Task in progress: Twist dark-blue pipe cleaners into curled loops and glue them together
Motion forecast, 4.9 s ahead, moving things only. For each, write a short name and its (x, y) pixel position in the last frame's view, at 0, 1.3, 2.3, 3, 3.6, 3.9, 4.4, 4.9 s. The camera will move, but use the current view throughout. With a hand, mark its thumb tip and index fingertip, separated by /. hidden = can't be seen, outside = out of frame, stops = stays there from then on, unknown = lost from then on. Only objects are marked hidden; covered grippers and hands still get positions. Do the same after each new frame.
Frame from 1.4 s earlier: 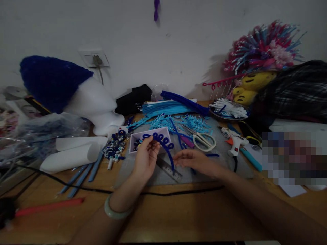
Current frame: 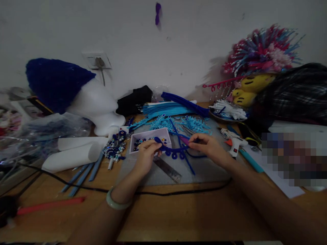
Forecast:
dark-blue pipe cleaner with curled loops: (174, 152) (187, 170) (185, 174) (182, 166) (186, 174) (185, 172) (162, 144) (162, 144)
small dark-blue pipe cleaner loop: hidden (175, 151) (175, 155) (168, 150) (164, 161) (162, 167) (158, 178) (158, 178)
left hand: (161, 144)/(160, 149) (175, 156)/(174, 148) (186, 167)/(176, 160) (184, 158)/(172, 155) (184, 165)/(183, 159) (183, 161)/(182, 155) (158, 138)/(159, 134) (169, 145)/(162, 134)
right hand: (188, 145)/(189, 144) (189, 145)/(190, 141) (187, 148)/(188, 145) (188, 143)/(188, 128) (175, 158)/(179, 156) (179, 153)/(178, 152) (176, 165)/(172, 160) unknown

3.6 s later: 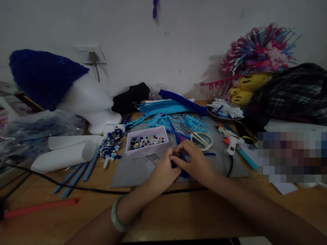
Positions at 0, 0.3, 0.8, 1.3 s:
dark-blue pipe cleaner with curled loops: (183, 173) (183, 171) (160, 142) (160, 142)
small dark-blue pipe cleaner loop: (162, 160) (159, 166) (155, 177) (155, 177)
left hand: (181, 164)/(181, 157) (181, 160)/(179, 154) (155, 137)/(156, 133) (167, 143)/(159, 132)
right hand: (172, 157)/(176, 155) (177, 151)/(176, 151) (174, 164)/(169, 159) unknown

